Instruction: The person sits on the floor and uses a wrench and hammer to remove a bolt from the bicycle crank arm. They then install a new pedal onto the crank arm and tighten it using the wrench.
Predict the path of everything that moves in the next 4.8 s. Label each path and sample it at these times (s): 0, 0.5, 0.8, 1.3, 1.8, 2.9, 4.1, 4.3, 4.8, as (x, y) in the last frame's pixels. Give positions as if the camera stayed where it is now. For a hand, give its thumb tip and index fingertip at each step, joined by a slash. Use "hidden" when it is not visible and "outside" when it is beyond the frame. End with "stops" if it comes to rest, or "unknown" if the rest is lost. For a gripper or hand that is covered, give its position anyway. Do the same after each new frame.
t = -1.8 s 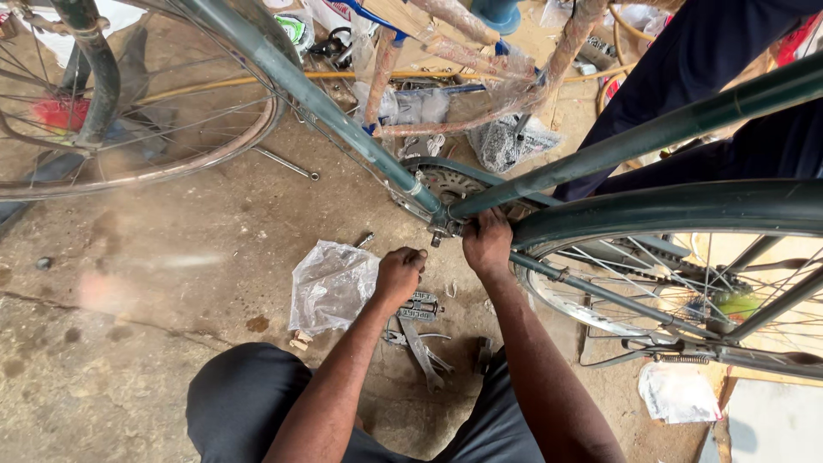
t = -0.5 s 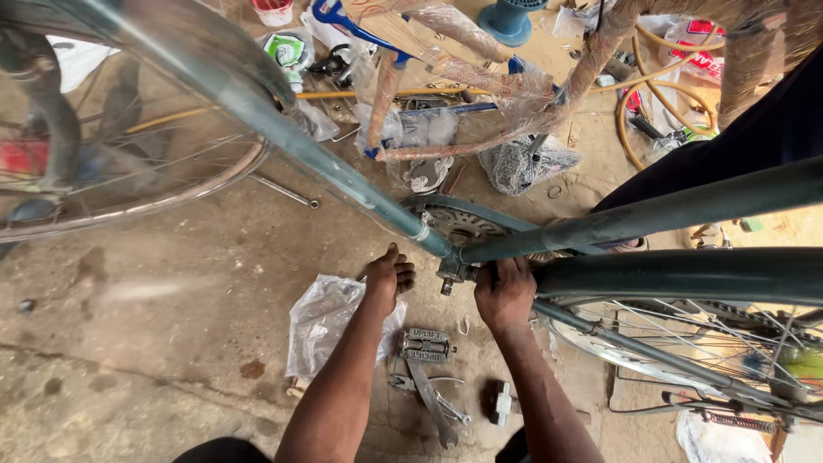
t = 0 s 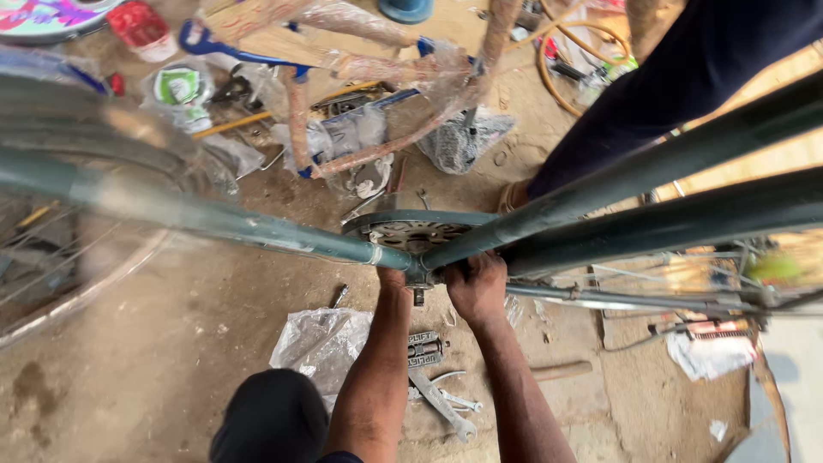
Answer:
metal pedal on chainwheel crank: hidden (318, 190) (313, 142) (389, 108) (436, 113) (477, 120) stops
left hand: (385, 228)/(397, 218) (344, 218)/(346, 211) (355, 205)/(371, 205) (430, 201)/(440, 188) (429, 202)/(427, 205) (413, 218)/(411, 216) (437, 215)/(447, 213) (421, 219)/(434, 212) (423, 213)/(415, 207)
right hand: (451, 259)/(451, 254) (455, 265)/(453, 255) (460, 266)/(461, 251) (460, 264)/(457, 251) (455, 262)/(455, 248) (455, 267)/(448, 254) (468, 264)/(459, 250) stops

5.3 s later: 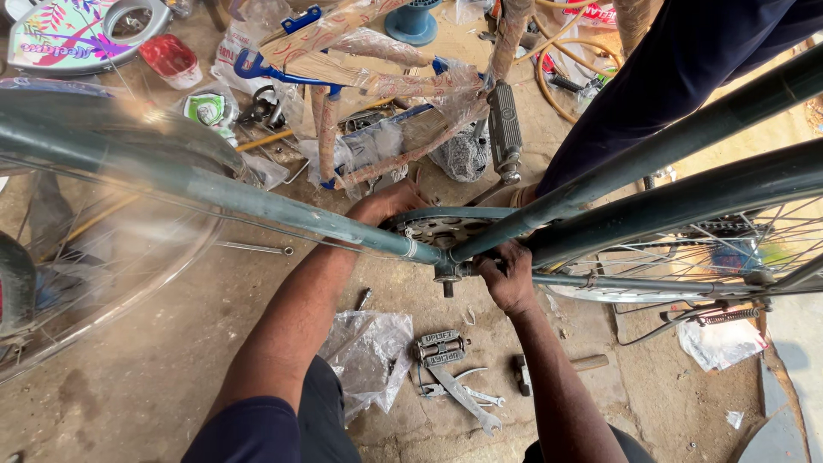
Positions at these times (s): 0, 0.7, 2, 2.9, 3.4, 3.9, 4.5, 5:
metal pedal on chainwheel crank: (505, 129) (505, 129) (505, 129) (532, 181) hidden hidden hidden hidden
chrome crank arm: hidden hidden outside (448, 375) (451, 370) (449, 372) (456, 368) (454, 365)
left hand: (435, 215)/(434, 214) (241, 245)/(234, 237) (378, 209)/(351, 203) (503, 205)/(499, 207) (479, 202)/(459, 202) (475, 201)/(455, 199) (472, 207)/(454, 200) (477, 199)/(467, 189)
right hand: (481, 262)/(474, 247) (455, 245)/(466, 239) outside/(191, 398) (453, 311)/(447, 310) (457, 310)/(453, 309) (464, 322)/(455, 320) (479, 322)/(457, 322) (471, 314)/(461, 321)

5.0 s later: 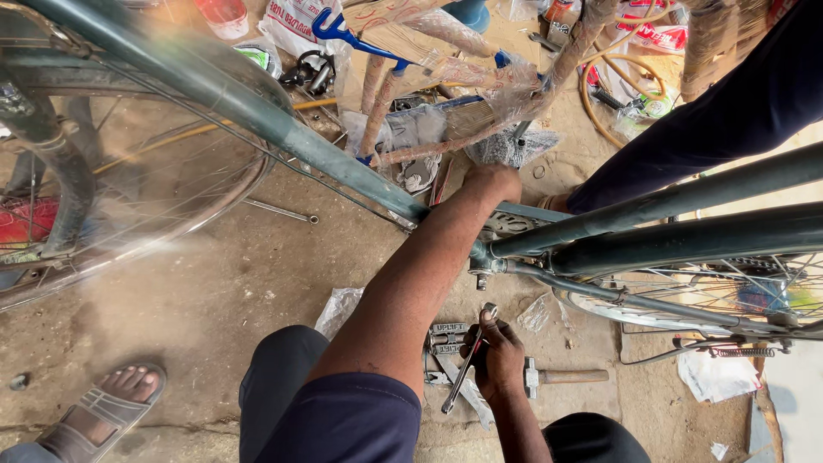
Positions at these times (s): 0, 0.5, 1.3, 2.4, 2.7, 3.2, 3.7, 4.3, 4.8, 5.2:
chrome crank arm: (467, 359) (473, 360) (472, 294) (471, 280) stops
small steel cotter pin: hidden hidden hidden hidden hidden (304, 335) hidden hidden hidden (425, 326)
left hand: (509, 200)/(499, 189) (502, 205)/(493, 199) (486, 203)/(479, 199) (503, 182)/(488, 180) (507, 182)/(498, 175) (518, 203)/(506, 184) (512, 208)/(512, 192) (484, 290)/(462, 281) (455, 261)/(414, 256) (406, 284)/(430, 286)
right hand: (490, 312)/(477, 318) (489, 311)/(474, 312) (463, 303)/(472, 296) (466, 287)/(465, 276) (477, 282)/(477, 280) (354, 323)/(282, 299) (520, 281)/(496, 284) (470, 320)/(481, 306) (441, 331)/(440, 334) (435, 331)/(437, 332)

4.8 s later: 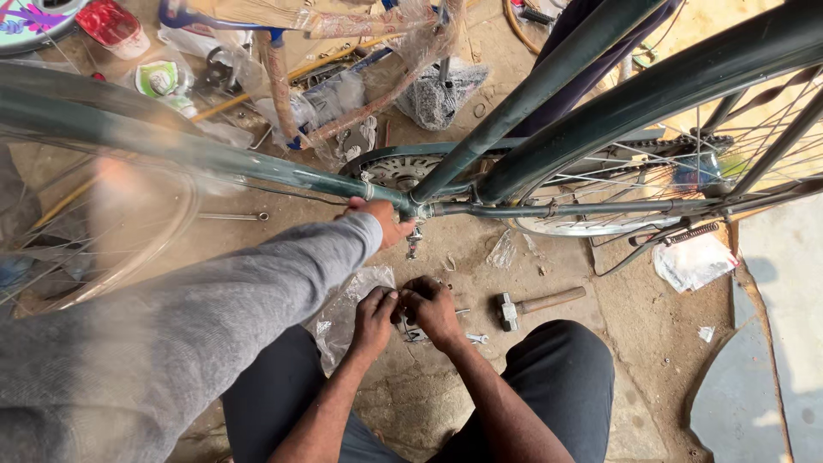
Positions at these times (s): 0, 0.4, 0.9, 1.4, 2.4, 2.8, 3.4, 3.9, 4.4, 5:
chrome crank arm: (414, 242) (414, 242) (414, 242) (413, 236) (415, 226) (414, 227) (414, 223) (414, 235) (371, 218) (416, 198)
small steel cotter pin: hidden (389, 288) (407, 279) (434, 252) (421, 240) (423, 241) (420, 237) (442, 242) (462, 241) (444, 240)
left hand: (409, 219)/(370, 225) (358, 253)/(386, 249) (400, 272)/(404, 262) (414, 241)/(414, 236) (413, 233)/(411, 229) (415, 233)/(414, 230) (414, 233)/(414, 228) (413, 243)/(410, 240) (373, 208)/(365, 203) (427, 201)/(420, 202)
right hand: (405, 289)/(405, 292) (400, 291)/(403, 291) (409, 281)/(409, 281) (448, 251)/(440, 250) (422, 246)/(424, 235) (429, 245)/(429, 236) (425, 248)/(423, 231) (453, 238)/(443, 239) (473, 240)/(466, 239) (453, 239)/(451, 238)

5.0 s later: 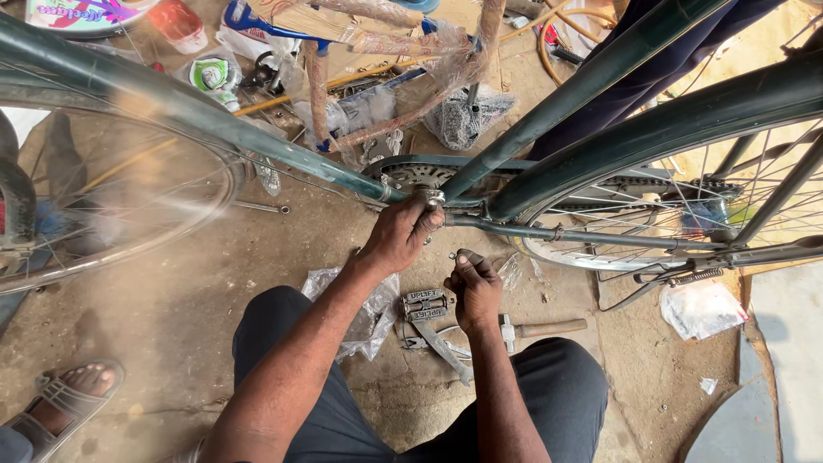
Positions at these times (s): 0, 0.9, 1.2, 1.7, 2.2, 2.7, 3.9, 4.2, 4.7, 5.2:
chrome crank arm: (431, 210) (431, 207) (430, 211) (432, 210) (430, 212) (427, 215) (386, 285) (383, 276) (395, 254) (395, 246)
small steel cotter pin: (454, 256) (428, 240) (430, 243) (431, 242) (434, 245) hidden hidden hidden hidden hidden
curled metal shim sleeve: hidden hidden hidden hidden hidden hidden (442, 282) (429, 260) (427, 251) (428, 245)
left hand: (441, 215)/(435, 215) (447, 222)/(429, 223) (447, 225)/(435, 225) (446, 232)/(430, 224) (434, 235)/(424, 229) (435, 240)/(427, 235) (413, 287)/(414, 294) (401, 273)/(406, 269) (420, 259)/(418, 246) (420, 253)/(422, 242)
right hand: (462, 256)/(460, 254) (427, 246)/(430, 237) (427, 246)/(431, 238) (426, 242)/(430, 236) (429, 251)/(433, 245) (423, 279)/(425, 276) (442, 299)/(440, 295) (435, 271)/(433, 263) (428, 259)/(422, 253) (427, 256)/(426, 249)

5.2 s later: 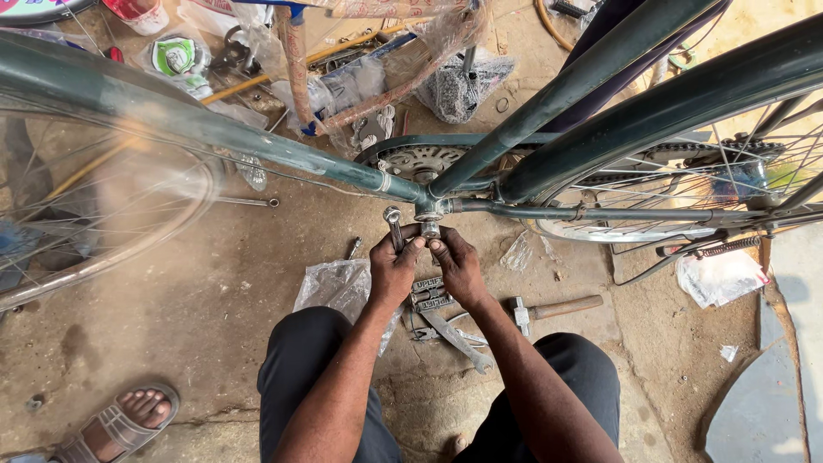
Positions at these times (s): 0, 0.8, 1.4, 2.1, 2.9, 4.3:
chrome crank arm: (395, 233) (398, 231) (402, 228) (402, 228) (431, 291) (434, 287)
left hand: (423, 239)/(423, 227) (423, 237)/(425, 227) (424, 235)/(424, 226) (428, 234)/(429, 225) (441, 281)/(432, 238) (443, 277)/(430, 235)

